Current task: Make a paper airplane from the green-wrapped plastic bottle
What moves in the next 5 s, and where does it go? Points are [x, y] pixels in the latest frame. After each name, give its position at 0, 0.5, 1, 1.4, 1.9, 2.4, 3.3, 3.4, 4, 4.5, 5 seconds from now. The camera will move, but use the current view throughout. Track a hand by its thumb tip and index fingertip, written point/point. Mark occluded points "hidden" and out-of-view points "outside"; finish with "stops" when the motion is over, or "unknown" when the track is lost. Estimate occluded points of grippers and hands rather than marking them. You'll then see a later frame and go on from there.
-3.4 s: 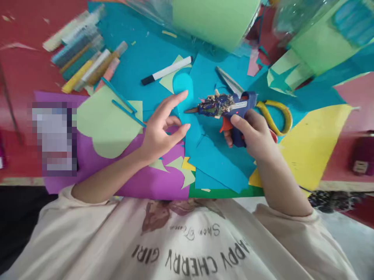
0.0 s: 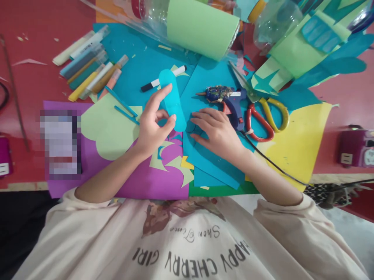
blue paper strip with rounded ends: [174, 100] [173, 99] [169, 96] [178, 99] [182, 101] [184, 102] [184, 103] [185, 104] [190, 109] stops
straight blue paper strip: [196, 126] [196, 126] [197, 121] [193, 116] [191, 119] [191, 119] [193, 123] [193, 124] [196, 129] stops
left hand: [177, 117]/[172, 85] [176, 116]/[173, 84] [173, 116]/[168, 83] [180, 123]/[182, 94] [185, 129]/[186, 98] [186, 131]/[189, 100] [184, 128]/[188, 98] [184, 129]/[190, 101] [188, 134]/[195, 108] [188, 135]/[195, 109] [189, 136]/[197, 110]
right hand: [192, 133]/[188, 125] [187, 127]/[186, 124] [200, 119]/[202, 117] [197, 122]/[194, 124] [192, 129]/[187, 131] [192, 128]/[186, 131] [198, 118]/[202, 117] [198, 117]/[202, 117] [192, 117]/[195, 131] [195, 115]/[196, 128] [195, 116]/[197, 129]

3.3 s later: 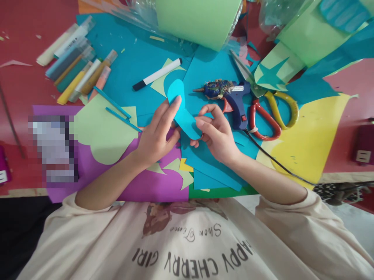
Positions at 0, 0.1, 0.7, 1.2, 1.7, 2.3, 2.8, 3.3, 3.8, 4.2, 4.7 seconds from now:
blue paper strip with rounded ends: [178, 103] [180, 104] [186, 110] [187, 110] [187, 111] [188, 111] [187, 122] [190, 137] [190, 138] [189, 135] [175, 123]
straight blue paper strip: [189, 125] [189, 126] [193, 131] [195, 131] [195, 131] [195, 131] [197, 130] [193, 127] [193, 128] [190, 125] [186, 123]
left hand: [180, 130]/[183, 98] [181, 131]/[184, 101] [185, 136]/[190, 108] [185, 137]/[191, 109] [186, 138]/[193, 111] [186, 138]/[193, 110] [163, 121]/[177, 98] [189, 128]/[191, 126] [188, 129]/[191, 128] [185, 124]/[185, 125] [177, 115]/[174, 116]
right hand: [195, 119]/[200, 117] [194, 118]/[199, 117] [187, 119]/[192, 132] [190, 116]/[193, 129] [190, 118]/[194, 130] [188, 118]/[194, 132] [193, 117]/[199, 131] [193, 131]/[190, 139] [192, 131]/[189, 137] [191, 130]/[190, 134] [192, 122]/[196, 128]

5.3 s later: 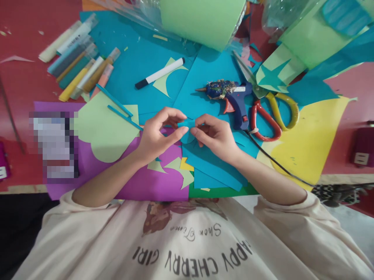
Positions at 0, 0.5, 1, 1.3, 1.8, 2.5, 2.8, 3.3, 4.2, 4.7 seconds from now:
straight blue paper strip: [188, 124] [190, 127] [190, 128] [190, 128] [190, 128] [178, 123] [190, 127] [190, 127] [190, 124] hidden
left hand: [189, 128]/[185, 122] [188, 130]/[185, 134] [189, 129]/[185, 134] [187, 129]/[185, 133] [186, 129]/[183, 134] [159, 104]/[162, 126] [193, 131]/[189, 125] [187, 130]/[185, 136] [186, 127]/[181, 134] [162, 105]/[172, 99]
right hand: [188, 130]/[194, 133] [190, 131]/[191, 134] [189, 131]/[190, 134] [189, 129]/[191, 132] [189, 131]/[190, 134] [194, 124]/[197, 128] [189, 131]/[193, 135] [190, 132]/[192, 137] [193, 128]/[195, 133] [226, 110]/[237, 96]

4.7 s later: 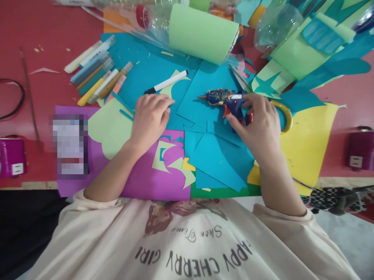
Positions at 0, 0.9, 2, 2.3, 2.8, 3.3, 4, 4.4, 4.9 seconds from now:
dark blue hot glue gun: [231, 100] [325, 129] stops
blue paper sheet: [212, 103] [212, 103] [204, 123] [201, 140] [202, 148] [203, 148] [195, 144] [229, 140] [232, 146]
left hand: [168, 110]/[176, 104] [182, 114]/[187, 113] [170, 157]/[176, 159] [168, 172]/[174, 176] [159, 185]/[165, 183] [189, 185]/[198, 174] [195, 179]/[200, 162] [177, 173]/[182, 161] [169, 171]/[172, 149]
right hand: [225, 115]/[235, 103] [311, 150]/[334, 147] [203, 158]/[195, 140] [191, 159]/[181, 142] [225, 125]/[217, 119] [238, 119]/[226, 123] [225, 148]/[234, 149] [266, 130]/[267, 126] [264, 123]/[262, 120]

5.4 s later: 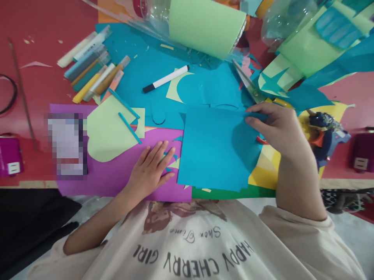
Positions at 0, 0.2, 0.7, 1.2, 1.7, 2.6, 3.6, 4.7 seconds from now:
blue paper sheet: [219, 149] [214, 149] [203, 148] [199, 144] [198, 147] stops
left hand: [173, 170]/[175, 149] [175, 170]/[174, 146] [199, 165]/[210, 147] [195, 156]/[204, 137] [194, 152]/[206, 131] [197, 151]/[200, 129] [199, 154]/[203, 131] [198, 153]/[202, 133]
right hand: [244, 119]/[242, 117] [238, 120]/[235, 118] [222, 115]/[214, 112] [223, 112]/[211, 117] [222, 122]/[212, 126] [213, 126]/[205, 118] [222, 117]/[216, 119] [221, 118]/[214, 119]

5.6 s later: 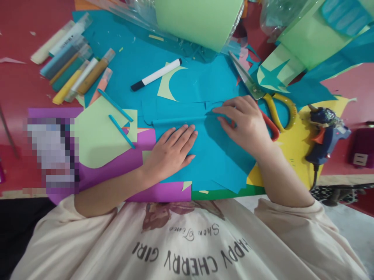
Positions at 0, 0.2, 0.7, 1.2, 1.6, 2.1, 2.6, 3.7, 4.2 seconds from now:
left hand: [193, 153]/[197, 132] [194, 154]/[196, 134] [185, 142]/[190, 131] [186, 144]/[189, 132] [188, 144]/[190, 132] [189, 146]/[190, 131] [192, 147]/[190, 130] [175, 136]/[175, 127] [169, 131]/[163, 134]
right hand: [215, 118]/[207, 118] [200, 133]/[190, 131] [199, 130]/[188, 126] [199, 130]/[186, 123] [197, 130]/[186, 121] [195, 132]/[185, 120] [195, 132]/[185, 120] [217, 131]/[209, 116] [233, 126]/[225, 115]

